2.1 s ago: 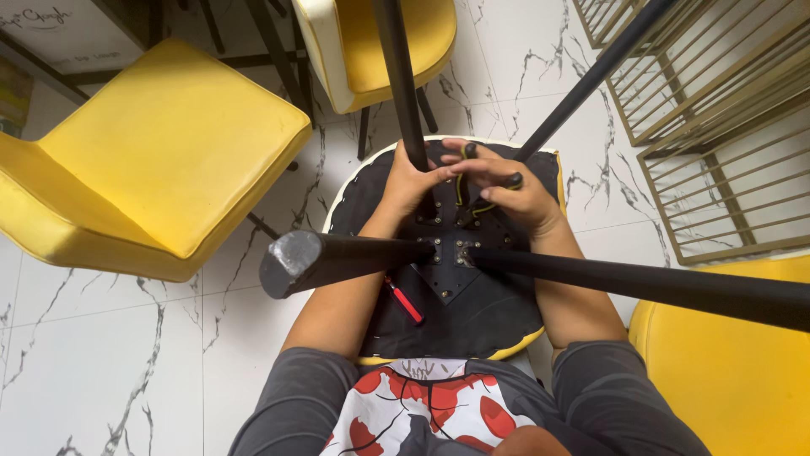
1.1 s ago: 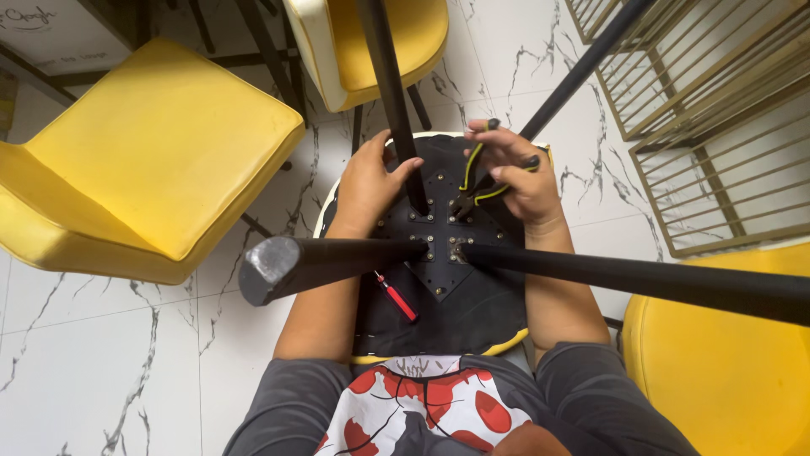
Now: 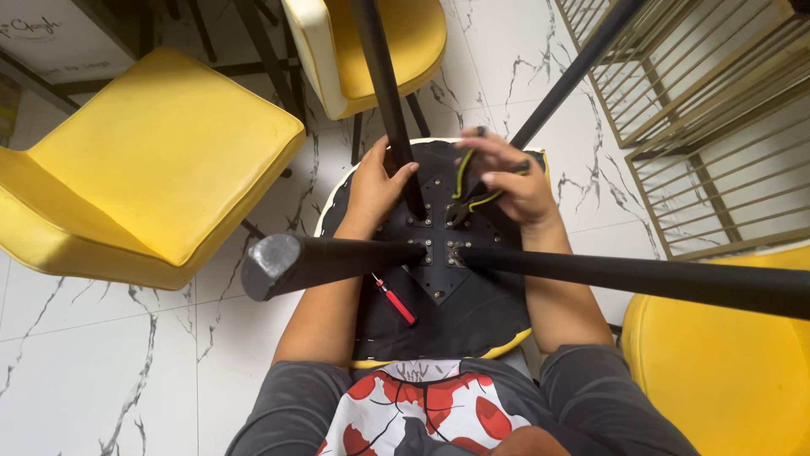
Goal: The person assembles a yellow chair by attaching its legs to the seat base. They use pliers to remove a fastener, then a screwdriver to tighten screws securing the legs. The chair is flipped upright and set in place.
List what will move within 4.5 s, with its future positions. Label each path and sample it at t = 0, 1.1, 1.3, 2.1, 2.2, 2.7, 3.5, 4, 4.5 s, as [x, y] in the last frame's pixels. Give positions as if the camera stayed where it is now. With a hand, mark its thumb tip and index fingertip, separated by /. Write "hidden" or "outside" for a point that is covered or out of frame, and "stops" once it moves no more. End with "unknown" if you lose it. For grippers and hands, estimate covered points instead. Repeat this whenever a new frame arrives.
black and yellow pliers: [475, 187] [474, 183] [480, 185] [465, 196] [467, 196] [503, 184] [517, 191] [524, 190] [524, 188]
left hand: [416, 166]/[393, 133] [417, 166]/[396, 135] [418, 166]/[394, 134] [418, 167]/[398, 135] [418, 168]/[397, 136] [421, 171]/[396, 177] [453, 230]/[455, 219] [452, 221]/[452, 219] [446, 217]/[456, 216]
right hand: [491, 181]/[467, 144] [484, 177]/[460, 143] [484, 179]/[469, 144] [481, 197]/[462, 193] [492, 195]/[472, 193] [527, 175]/[524, 150] [544, 184]/[545, 169] [552, 184]/[556, 172] [550, 181]/[554, 171]

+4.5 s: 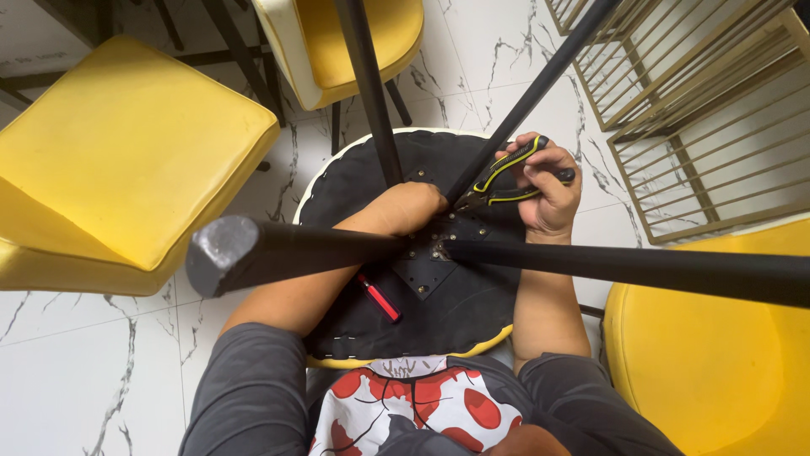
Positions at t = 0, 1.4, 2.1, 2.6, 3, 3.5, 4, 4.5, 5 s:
black and yellow pliers: [504, 181] [407, 165] [405, 163] [410, 166] stops
left hand: [427, 214]/[438, 212] [419, 185]/[411, 174] [418, 187]/[409, 176] [421, 188]/[412, 177] stops
right hand: [529, 173]/[532, 163] [433, 216]/[434, 213] [434, 215]/[433, 213] [433, 219]/[437, 214] [437, 226]/[431, 218] [435, 222]/[436, 218] [429, 221]/[436, 217] [431, 221]/[435, 217] [435, 217]/[432, 213]

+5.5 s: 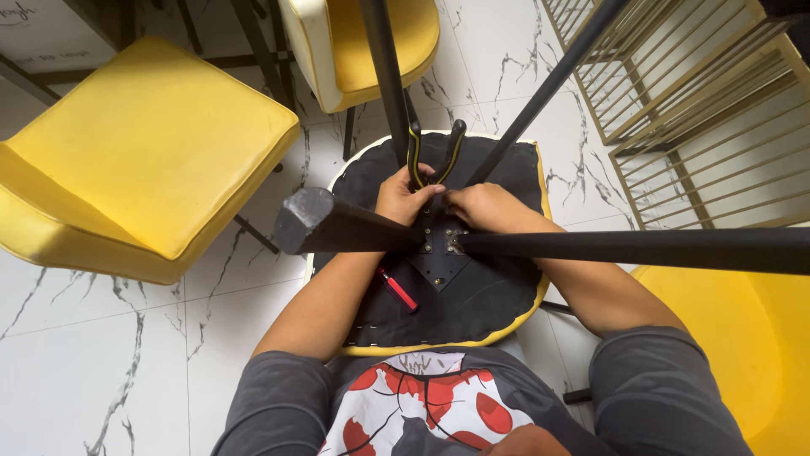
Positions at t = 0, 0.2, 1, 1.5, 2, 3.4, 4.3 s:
black and yellow pliers: [432, 166] [432, 165] [435, 168] [457, 182] [464, 181] [467, 179] [473, 169]
left hand: [441, 188]/[432, 177] [441, 186]/[433, 176] [444, 190]/[435, 178] [461, 205]/[463, 187] [463, 203]/[472, 180] [448, 172]/[449, 150] [480, 205]/[473, 152]
right hand: [451, 213]/[450, 208] [454, 216]/[453, 214] [452, 196]/[447, 175] [454, 183]/[434, 155] [474, 180]/[454, 152] [475, 162]/[464, 121] [472, 167]/[476, 121]

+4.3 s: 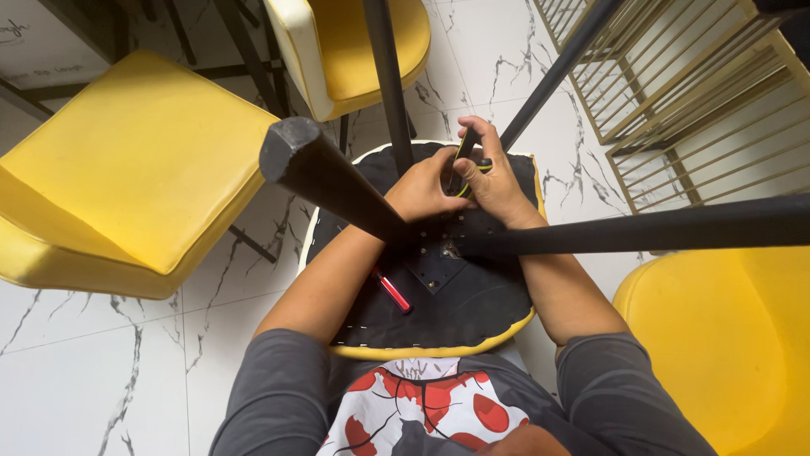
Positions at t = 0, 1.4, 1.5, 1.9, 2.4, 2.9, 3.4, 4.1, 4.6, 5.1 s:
black and yellow pliers: [462, 171] [464, 170] [465, 170] [494, 167] [488, 179] [477, 178] [500, 188] [494, 189] [482, 178] [463, 174]
left hand: [471, 206]/[463, 154] [451, 177]/[447, 153] [454, 178]/[448, 154] [444, 202]/[449, 197] [435, 213]/[442, 214] [433, 213]/[441, 215] [426, 218]/[438, 214] [414, 233]/[442, 213] [412, 235]/[426, 206] [414, 236]/[427, 212]
right hand: [460, 169]/[463, 123] [471, 162]/[455, 146] [475, 166]/[456, 139] [518, 160]/[498, 127] [510, 172]/[490, 155] [486, 151]/[490, 149] [503, 168]/[513, 169] [509, 173]/[523, 173] [501, 170]/[491, 149] [482, 165]/[464, 135]

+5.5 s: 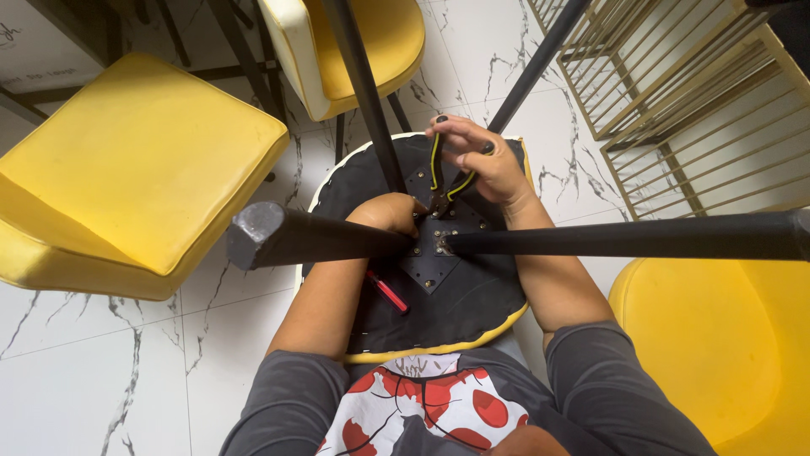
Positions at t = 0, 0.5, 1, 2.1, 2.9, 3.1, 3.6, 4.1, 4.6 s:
right hand: [464, 163]/[440, 129] [451, 182]/[425, 128] [459, 163]/[473, 117] [456, 165]/[420, 129] [468, 169]/[458, 124] [470, 162]/[451, 114] [451, 172]/[418, 139] [471, 170]/[454, 142] [467, 167]/[447, 119]

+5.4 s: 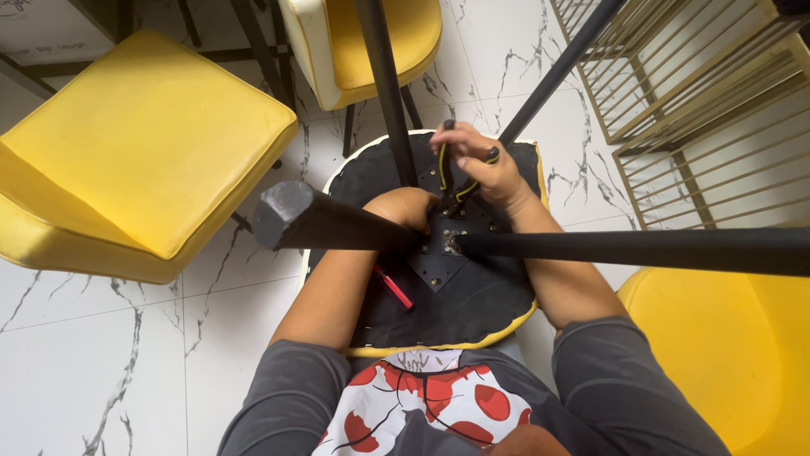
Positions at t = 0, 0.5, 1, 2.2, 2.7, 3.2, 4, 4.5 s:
black and yellow pliers: [458, 174] [481, 177] [461, 166] [502, 184] [550, 210] [541, 211] [539, 215] [539, 208]
small silver screw: [445, 212] [447, 210] [446, 208] [445, 208] [447, 208] [447, 208] [447, 209] [432, 196]
left hand: [422, 232]/[440, 207] [423, 232]/[440, 206] [424, 232]/[443, 205] [423, 232]/[444, 197] [440, 216]/[446, 205] [440, 219]/[449, 203] [423, 228]/[448, 207] [434, 207]/[436, 202]
right hand: [465, 167]/[439, 142] [487, 170]/[480, 127] [469, 169]/[434, 125] [519, 178]/[527, 123] [578, 204]/[596, 155] [572, 207]/[589, 164] [570, 209]/[587, 166] [570, 206]/[588, 159]

